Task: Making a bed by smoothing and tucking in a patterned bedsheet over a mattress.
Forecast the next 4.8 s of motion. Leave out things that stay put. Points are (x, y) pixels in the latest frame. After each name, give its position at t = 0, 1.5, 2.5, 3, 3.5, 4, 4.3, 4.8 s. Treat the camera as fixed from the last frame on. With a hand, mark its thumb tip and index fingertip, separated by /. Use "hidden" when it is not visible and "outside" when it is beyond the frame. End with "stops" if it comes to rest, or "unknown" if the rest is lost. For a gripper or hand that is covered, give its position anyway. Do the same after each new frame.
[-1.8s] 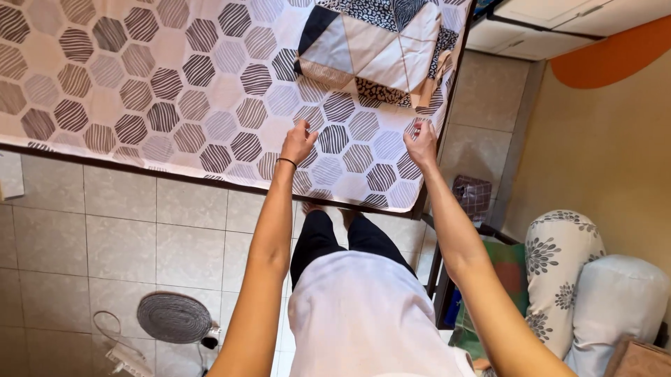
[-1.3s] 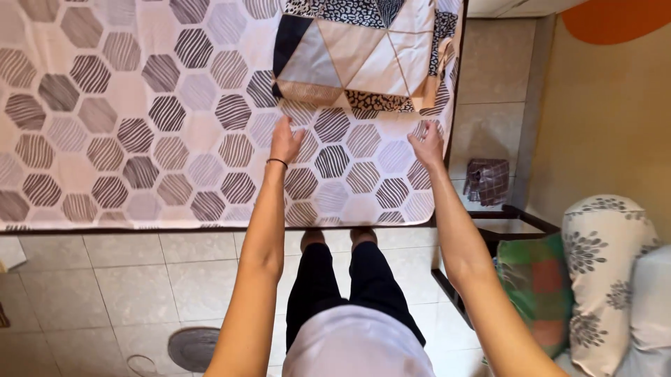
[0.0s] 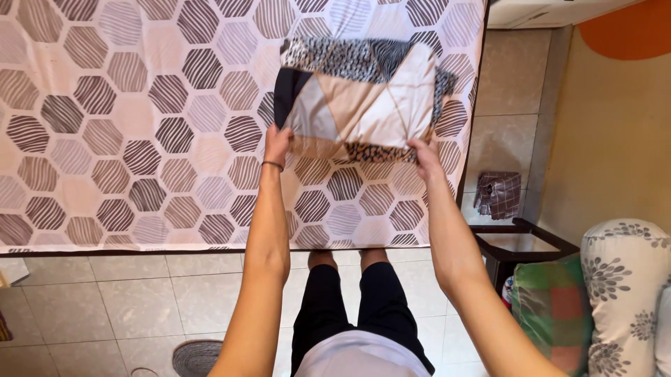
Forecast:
white hexagon-patterned bedsheet: (199, 126) (199, 126) (300, 229) (285, 242) (268, 253) (289, 240) (288, 233) (290, 226)
folded triangle and leopard-print sheet: (359, 101) (295, 201) stops
left hand: (292, 131)/(292, 126) (360, 250)/(355, 263) (357, 238)/(362, 246) (355, 248)/(359, 258) (355, 252)/(358, 261) (328, 239)/(335, 245) (288, 240)/(300, 239) (280, 231)/(290, 228)
right hand: (409, 140)/(414, 129) (414, 245)/(428, 239) (427, 233)/(424, 240) (429, 247)/(429, 250) (438, 253)/(438, 256) (450, 230)/(446, 232) (458, 231)/(444, 228) (457, 226)/(441, 217)

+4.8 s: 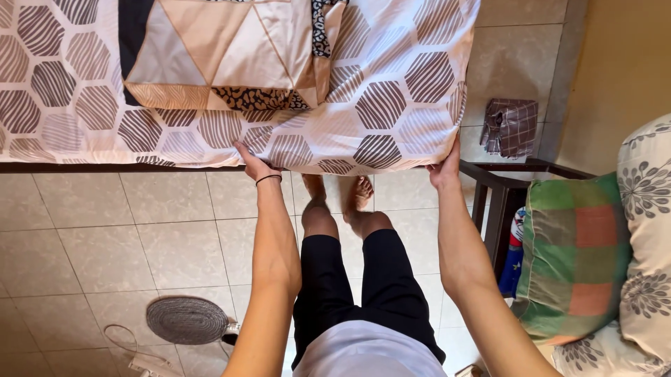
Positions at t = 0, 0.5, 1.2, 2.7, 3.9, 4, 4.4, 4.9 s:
white hexagon-patterned bedsheet: (241, 128) (236, 125) (226, 123) (195, 116) (39, 74) stops
left hand: (235, 141)/(253, 145) (221, 166)/(250, 151) (222, 157)/(232, 139) (201, 167)/(217, 141) (171, 195)/(172, 181) (143, 206)/(152, 194) (38, 269)/(52, 264) outside
right hand: (458, 133)/(439, 129) (468, 139)/(450, 125) (485, 147)/(460, 130) (484, 137)/(466, 137) (333, 168)/(336, 158) (293, 174)/(297, 161) (112, 222)/(120, 196) outside

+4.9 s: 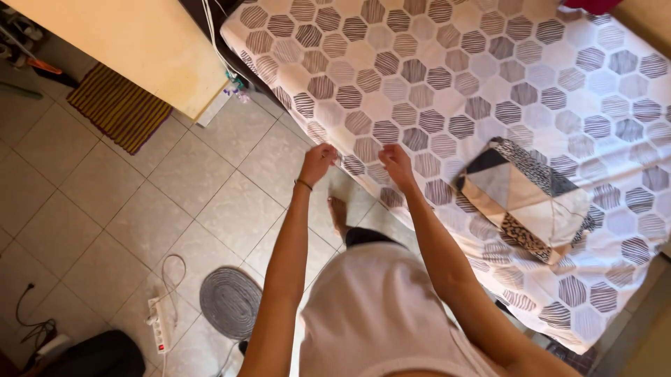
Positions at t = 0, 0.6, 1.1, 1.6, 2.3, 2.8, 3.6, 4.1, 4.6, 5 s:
white hexagon-patterned bedsheet: (472, 120) (472, 120) (472, 120) (472, 120) (378, 69) (366, 70) (369, 64) (366, 61) (357, 67) (360, 64)
left hand: (335, 147)/(336, 150) (272, 71)/(273, 74) (238, 25)/(235, 29) (246, 29)/(241, 25) (257, 18)/(253, 30) (256, 12)/(252, 19) (249, 12)/(245, 22) (240, 26)/(226, 30) (232, 43)/(239, 55) (235, 49)/(237, 49)
right hand: (380, 153)/(383, 147) (318, 80)/(323, 76) (286, 47)/(295, 50) (291, 76)/(301, 81) (285, 91)/(284, 92) (294, 86)/(293, 96) (292, 84)/(288, 95) (276, 80)/(276, 85) (265, 75)/(265, 78) (261, 71)/(258, 76)

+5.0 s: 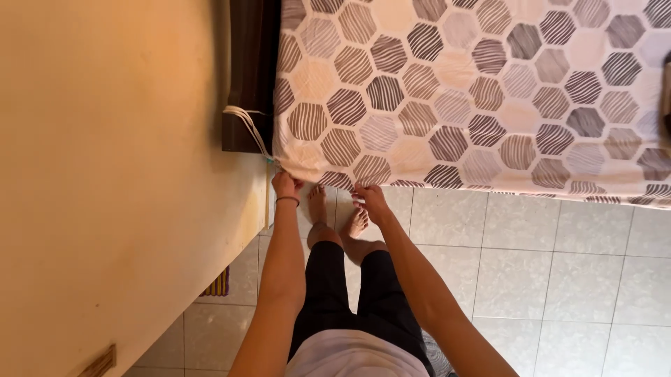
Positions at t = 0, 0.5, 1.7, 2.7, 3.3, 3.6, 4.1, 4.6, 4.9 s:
white hexagon-patterned bedsheet: (472, 96) (523, 78) outside outside outside outside outside outside outside
left hand: (288, 170)/(290, 168) (295, 138)/(300, 147) (412, 22)/(403, 70) outside outside outside outside outside outside
right hand: (356, 183)/(353, 189) (379, 166)/(376, 174) outside/(409, 5) outside outside outside outside outside outside

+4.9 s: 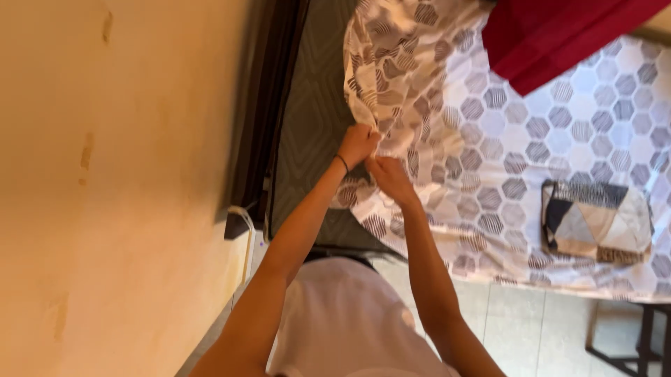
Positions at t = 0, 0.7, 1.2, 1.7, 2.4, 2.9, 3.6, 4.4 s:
white hexagon-patterned bedsheet: (503, 152) (521, 189) (545, 225) (568, 245) (591, 200) (576, 187) (585, 185) (585, 185)
left hand: (377, 131)/(371, 136) (430, 191)/(413, 203) (478, 263)/(470, 261) (575, 328)/(557, 323) (582, 273)/(566, 276) (591, 247)/(581, 249) (539, 237)/(524, 232) (558, 232)/(548, 231)
right hand: (368, 156)/(376, 172) (409, 206)/(410, 214) (462, 272)/(470, 271) (521, 312)/(533, 303) (613, 317)/(618, 308) (612, 288)/(618, 282) (618, 258)/(620, 256) (627, 242)/(621, 243)

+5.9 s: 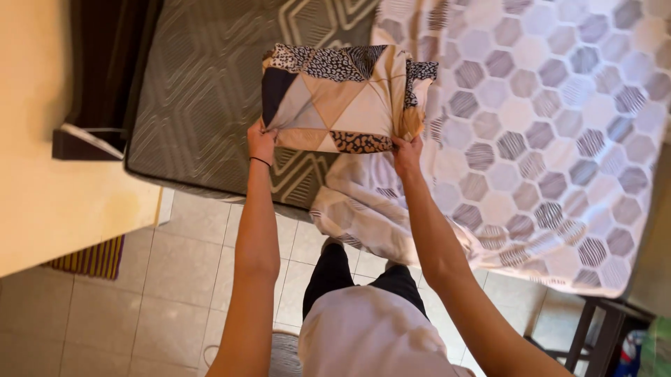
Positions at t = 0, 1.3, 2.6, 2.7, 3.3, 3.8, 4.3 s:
white hexagon-patterned bedsheet: (503, 152) (503, 152) (563, 173) (573, 176) (595, 191) (622, 208) (645, 232)
folded triangle and leopard-print sheet: (344, 99) (272, 113) stops
left hand: (276, 128)/(276, 116) (302, 171)/(285, 171) (499, 243)/(505, 235) (505, 255)/(515, 250) (563, 200)/(552, 190) (621, 255)/(620, 247) outside/(660, 275)
right hand: (393, 136)/(401, 123) (352, 145)/(355, 135) (513, 228)/(506, 228) (529, 223)/(521, 222) (593, 257)/(597, 239) (625, 288)/(660, 270) (666, 312)/outside

